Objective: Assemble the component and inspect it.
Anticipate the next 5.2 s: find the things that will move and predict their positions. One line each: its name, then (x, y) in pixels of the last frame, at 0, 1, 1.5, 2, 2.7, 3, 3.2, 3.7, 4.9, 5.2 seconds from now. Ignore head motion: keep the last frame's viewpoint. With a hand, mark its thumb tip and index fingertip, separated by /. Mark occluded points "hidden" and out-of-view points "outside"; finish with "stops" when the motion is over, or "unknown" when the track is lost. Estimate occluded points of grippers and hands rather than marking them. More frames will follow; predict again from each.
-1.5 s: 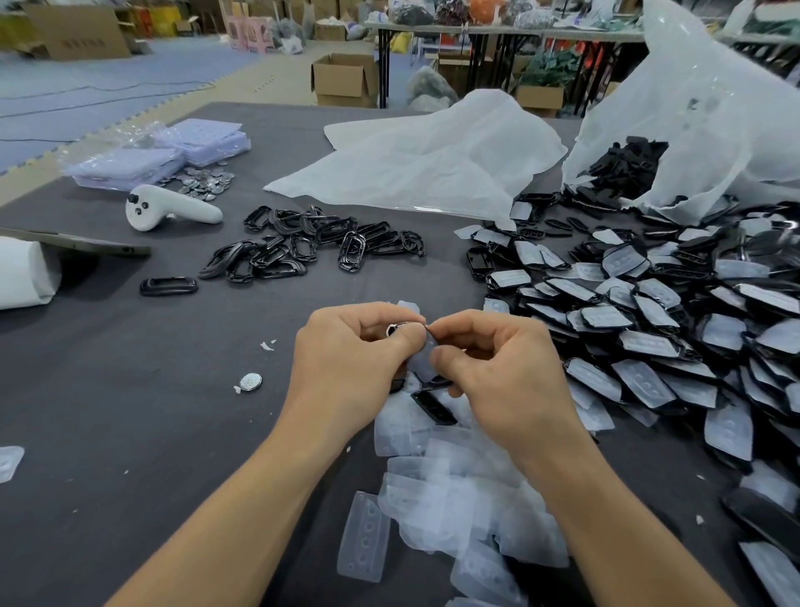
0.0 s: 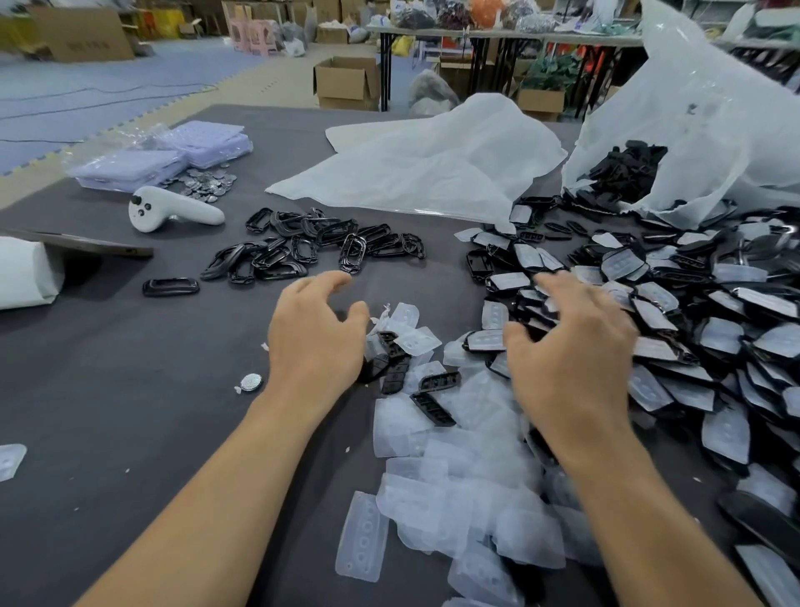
black plastic frame: (352, 253) (367, 285) (349, 294) (372, 297) (399, 309) (408, 312) (398, 306) (420, 329) (424, 326) (428, 329)
black button insert: (392, 345) (392, 345) (392, 345) (419, 333) (407, 350) (433, 335) (442, 332) (432, 332) stops
left hand: (355, 300)/(351, 276) (353, 271)/(359, 285) (343, 299)/(337, 274) (364, 300)/(371, 280) (391, 305)/(401, 287) (406, 306)/(411, 287) (386, 296)/(400, 286) (415, 317)/(430, 300) (418, 347)/(420, 303) (430, 340)/(430, 310)
right hand: (506, 326)/(540, 276) (444, 327)/(435, 336) (442, 346)/(439, 301) (427, 335)/(414, 336) (418, 336)/(410, 342) (442, 337)/(430, 317) (450, 334)/(450, 322) (439, 330)/(431, 318) (445, 338)/(442, 319) (451, 339)/(447, 316)

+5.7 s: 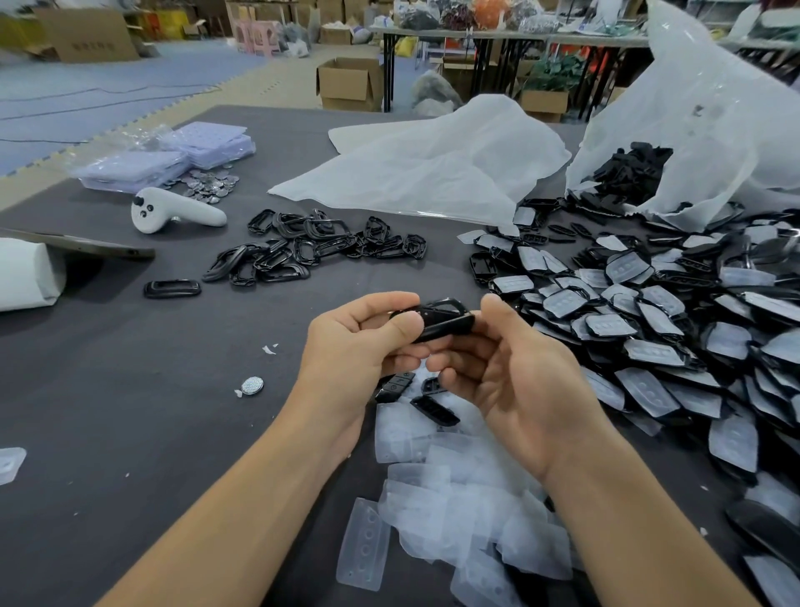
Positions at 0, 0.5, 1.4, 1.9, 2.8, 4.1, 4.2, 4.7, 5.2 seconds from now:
black plastic frame: (432, 320) (433, 305) (453, 336) (459, 340) (432, 354) (360, 317) (366, 323) (372, 330) (398, 341)
black button insert: (444, 327) (452, 330) (456, 339) (463, 341) (435, 355) (359, 319) (365, 325) (371, 332) (397, 344)
transparent silicone sleeve: hidden hidden hidden hidden hidden hidden hidden (398, 380) (455, 334)
left hand: (417, 319)/(420, 302) (410, 310)/(419, 293) (449, 347)/(472, 315) (453, 357)/(470, 325) (440, 341)/(445, 336) (355, 312)/(370, 298) (362, 318)/(377, 305) (369, 324)/(387, 311) (405, 335)/(432, 317)
right hand: (473, 298)/(435, 326) (461, 333)/(443, 315) (448, 330)/(459, 325) (452, 336)/(472, 337) (435, 342)/(434, 340) (447, 378)/(433, 387) (432, 400)/(422, 407) (402, 381)/(397, 384) (455, 333)/(459, 324)

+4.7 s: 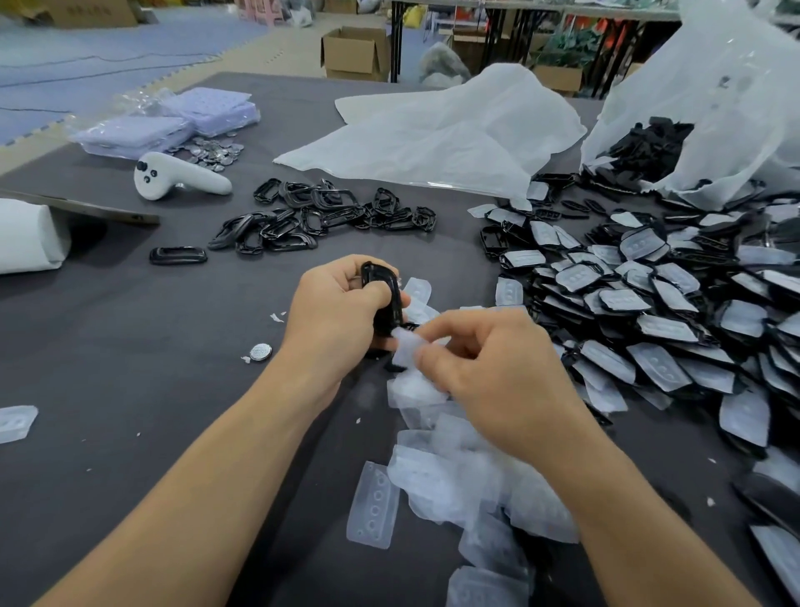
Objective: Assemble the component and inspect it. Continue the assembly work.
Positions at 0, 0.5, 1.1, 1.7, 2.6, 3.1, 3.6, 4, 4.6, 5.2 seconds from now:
black plastic frame: (382, 299) (411, 308) (434, 332) (448, 326) (447, 314) (450, 320) (445, 323) (449, 333) (457, 305) (437, 310)
black button insert: (381, 302) (409, 311) (432, 334) (448, 329) (447, 317) (451, 322) (445, 325) (449, 335) (457, 306) (437, 311)
transparent silicone sleeve: (410, 348) (468, 303) (458, 304) (458, 326) (446, 309) (449, 318) (444, 322) (446, 334) (455, 304) (433, 310)
left hand: (379, 293)/(399, 280) (418, 303)/(446, 285) (441, 322)/(466, 310) (457, 320)/(469, 293) (441, 331)/(466, 290) (439, 303)/(443, 297) (435, 306)/(435, 299) (432, 311)/(447, 303) (436, 292)/(440, 283) (422, 328)/(433, 283)
right hand: (413, 349)/(409, 351) (468, 303)/(473, 294) (457, 300)/(457, 300) (450, 308)/(459, 305) (457, 300)/(457, 302) (455, 310)/(453, 307) (444, 317)/(443, 318) (446, 307)/(444, 323) (449, 319)/(451, 298) (438, 334)/(451, 290)

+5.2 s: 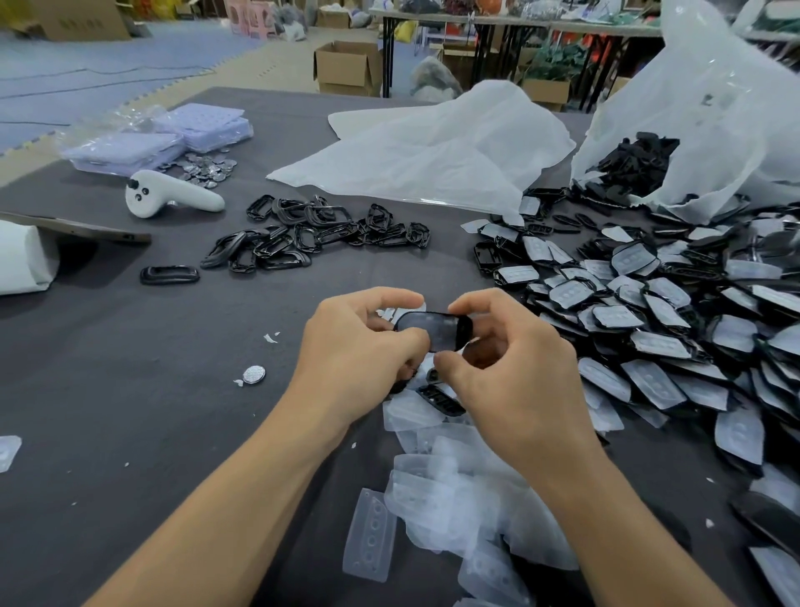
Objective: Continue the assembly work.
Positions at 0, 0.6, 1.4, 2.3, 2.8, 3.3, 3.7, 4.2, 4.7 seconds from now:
black plastic frame: (432, 332) (521, 304) stops
transparent silicone sleeve: (429, 332) (521, 300) stops
black plastic frame: (284, 260) (306, 268) (327, 276) (369, 289) (401, 291) (418, 306) (435, 316) (422, 315) (446, 335)
black button insert: hidden (395, 347) (390, 388) (424, 333) (467, 314) (448, 318) (449, 328) (495, 305) (447, 330)
left hand: (417, 349)/(428, 304) (316, 285)/(328, 261) (316, 278)/(325, 261) (373, 309)/(376, 290) (395, 321)/(406, 286) (398, 336)/(424, 305) (416, 331)/(441, 315) (401, 334)/(425, 320) (416, 344)/(442, 332)
right hand: (433, 355)/(446, 311) (488, 321)/(530, 274) (390, 399)/(379, 385) (425, 323)/(421, 314) (467, 320)/(472, 288) (452, 317)/(444, 317) (453, 331)/(463, 313) (500, 307)/(508, 291) (474, 326)/(450, 321)

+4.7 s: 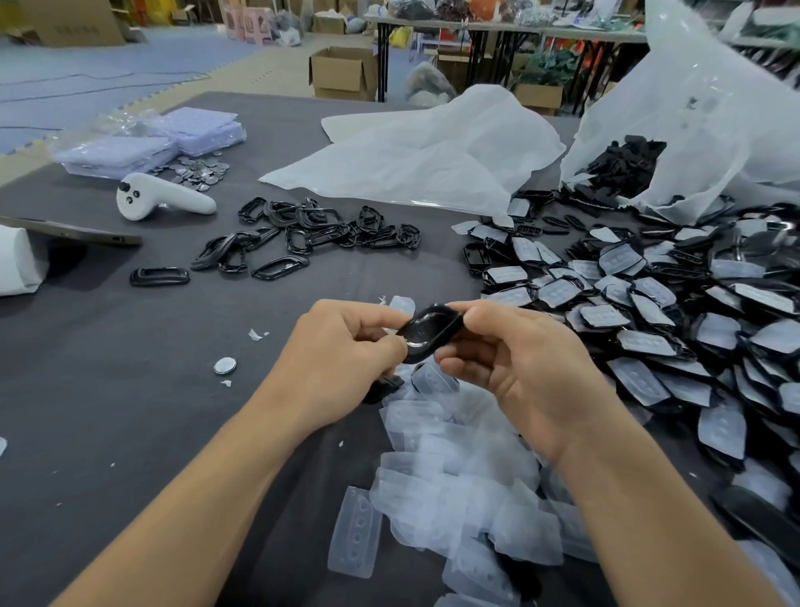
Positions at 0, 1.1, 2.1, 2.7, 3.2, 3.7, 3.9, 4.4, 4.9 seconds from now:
black plastic frame: (429, 333) (434, 337) (408, 327) (386, 328) (423, 346) (413, 339) (425, 343) (411, 348) (423, 337)
black button insert: (435, 330) (438, 336) (411, 327) (385, 329) (421, 347) (412, 340) (425, 344) (411, 349) (423, 338)
transparent silicone sleeve: hidden hidden hidden (451, 351) (438, 342) (481, 291) (472, 304) (442, 332) (428, 326)
left hand: (402, 343)/(428, 332) (442, 354)/(441, 348) (406, 323)/(416, 327) (377, 319)/(380, 302) (431, 329)/(435, 319) (401, 332)/(423, 309) (417, 338)/(444, 303) (399, 345)/(437, 323) (434, 327)/(440, 301)
right hand: (460, 325)/(436, 320) (451, 337)/(453, 308) (455, 322)/(452, 333) (449, 332)/(440, 323) (438, 337)/(435, 325) (494, 285)/(491, 294) (465, 316)/(477, 285) (449, 335)/(443, 340) (429, 328)/(433, 333)

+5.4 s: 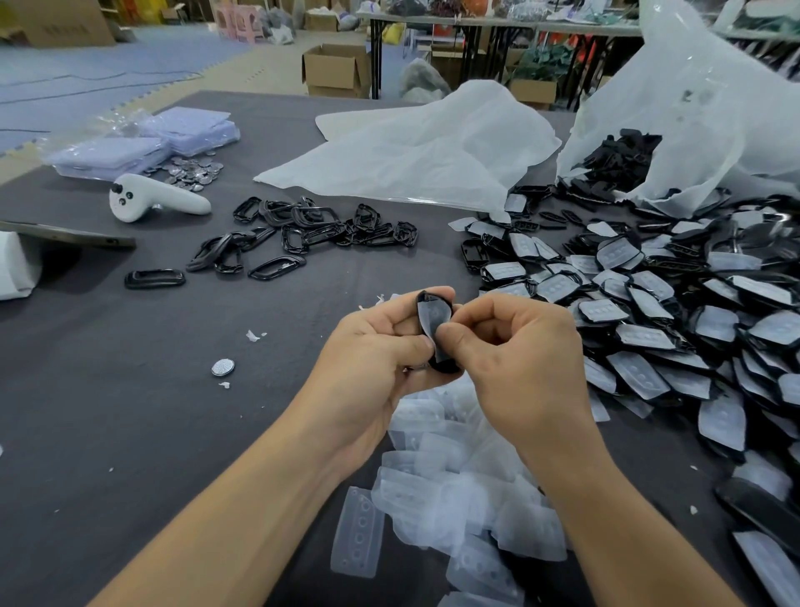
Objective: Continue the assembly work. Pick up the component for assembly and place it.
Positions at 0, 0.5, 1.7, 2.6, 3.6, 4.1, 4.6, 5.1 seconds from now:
black plastic frame: (439, 332) (435, 328) (425, 335) (417, 329) (476, 310) (506, 300) stops
black button insert: (439, 333) (435, 329) (425, 335) (417, 329) hidden hidden hidden hidden
transparent silicone sleeve: (435, 325) (431, 322) (424, 331) (412, 329) (474, 306) (504, 295) stops
black plastic frame: (276, 267) (276, 267) (276, 267) (276, 267) (289, 263) (307, 292) (326, 289) (361, 285)
black button insert: hidden hidden hidden hidden (379, 389) (382, 387) (404, 361) (378, 427)
left hand: (429, 357)/(457, 304) (427, 337)/(450, 300) (413, 338)/(428, 307) (408, 347)/(425, 317) (298, 299)/(292, 264) (302, 292)/(288, 264) (338, 292)/(336, 283) (348, 294)/(373, 277)
right hand: (437, 328)/(444, 332) (436, 314)/(465, 341) (432, 340)/(436, 330) (426, 354)/(426, 307) (480, 330)/(471, 301) (386, 393)/(370, 370) (412, 355)/(407, 362) (384, 394)/(375, 396)

